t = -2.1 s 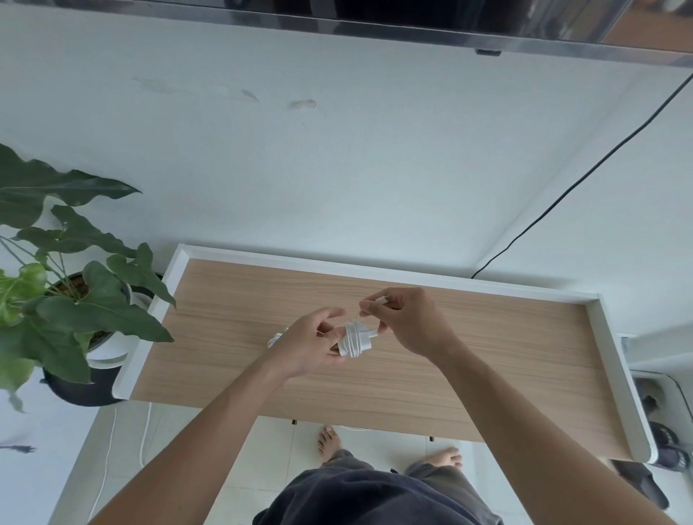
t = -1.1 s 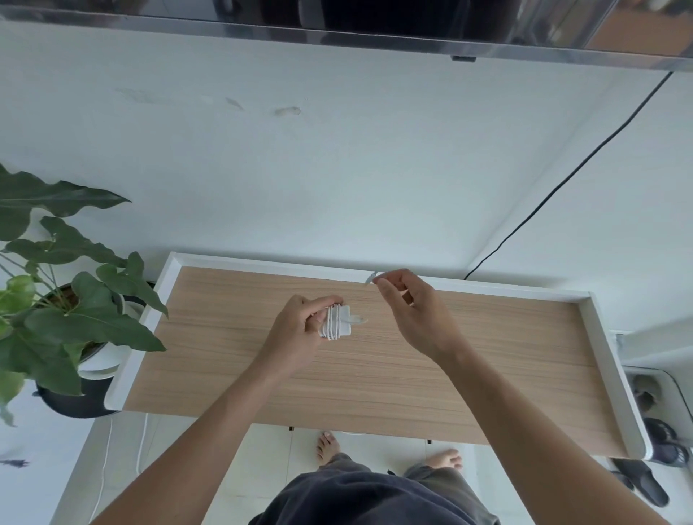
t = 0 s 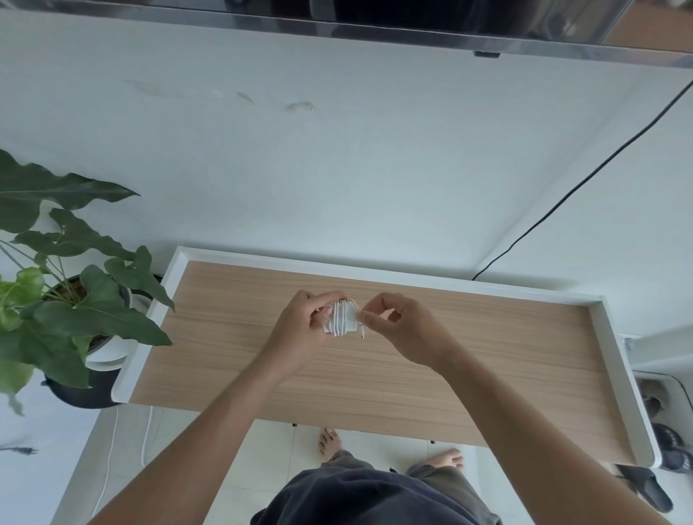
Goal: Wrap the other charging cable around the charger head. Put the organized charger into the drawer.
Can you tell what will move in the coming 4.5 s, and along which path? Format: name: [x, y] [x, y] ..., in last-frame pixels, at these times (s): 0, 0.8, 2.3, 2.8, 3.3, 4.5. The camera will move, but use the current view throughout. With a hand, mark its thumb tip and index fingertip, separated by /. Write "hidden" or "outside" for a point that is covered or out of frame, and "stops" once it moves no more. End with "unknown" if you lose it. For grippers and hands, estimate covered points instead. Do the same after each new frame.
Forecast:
white charger with wrapped cable: [343, 317] [344, 307] [344, 338] [347, 361] [341, 362] [341, 362]
left hand: [325, 306]/[348, 294] [327, 304]/[338, 291] [332, 334]/[326, 331] [331, 368]/[343, 359] [319, 378]/[320, 365] [364, 466]/[369, 458]
right hand: [362, 313]/[368, 322] [362, 312]/[363, 313] [366, 330]/[364, 321] [362, 357]/[360, 348] [373, 367]/[375, 359] [443, 462]/[435, 451]

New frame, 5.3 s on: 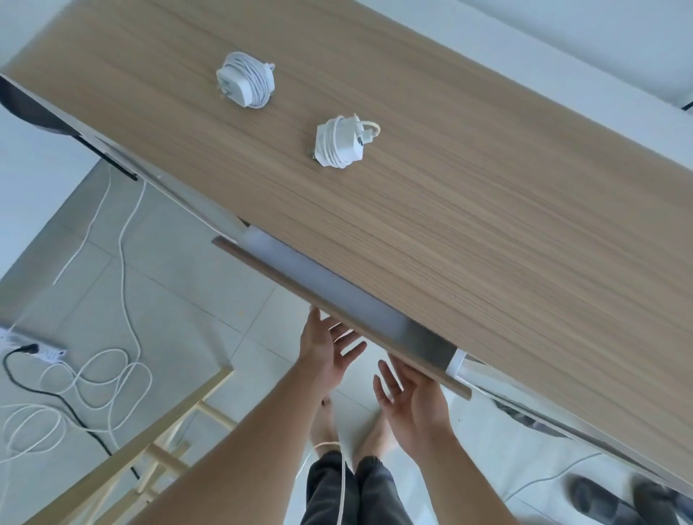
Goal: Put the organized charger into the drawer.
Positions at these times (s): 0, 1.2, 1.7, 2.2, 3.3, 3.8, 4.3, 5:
white charger with wrapped cable: [341, 142] [341, 142] [341, 142] [341, 142] [353, 113] [287, 375] [305, 416] outside
white charger with wrapped cable: [246, 80] [246, 80] [246, 80] [246, 80] [222, 92] [176, 319] [229, 383] [80, 473]
white drawer with wooden front: [344, 303] [312, 347] stops
left hand: [324, 307]/[349, 314] [213, 467]/[256, 402] [191, 358]/[215, 329] [228, 130]/[205, 110] [276, 163]/[244, 133] [260, 350]/[244, 302] [275, 382]/[278, 343] [284, 446]/[290, 347]
right hand: [406, 375]/[396, 359] [367, 497]/[364, 496] [344, 383]/[359, 359] [351, 183]/[374, 120] [354, 181]/[365, 144] [313, 396]/[318, 343] [324, 408]/[340, 369] [297, 445]/[341, 360]

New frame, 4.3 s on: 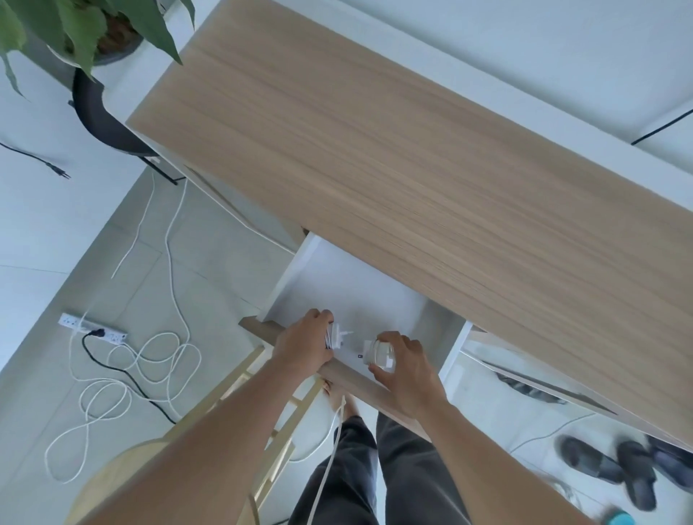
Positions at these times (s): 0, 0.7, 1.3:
white charger with wrapped cable: [378, 354] [402, 359] [402, 359]
white charger with wrapped cable: [335, 336] [371, 331] [371, 331]
white drawer with wooden front: [360, 323] [361, 321] [373, 310]
left hand: [331, 348]/[332, 320] [350, 385]/[345, 322] [341, 338]/[351, 260]
right hand: [368, 365]/[379, 338] [358, 384]/[382, 330] [387, 355]/[401, 288]

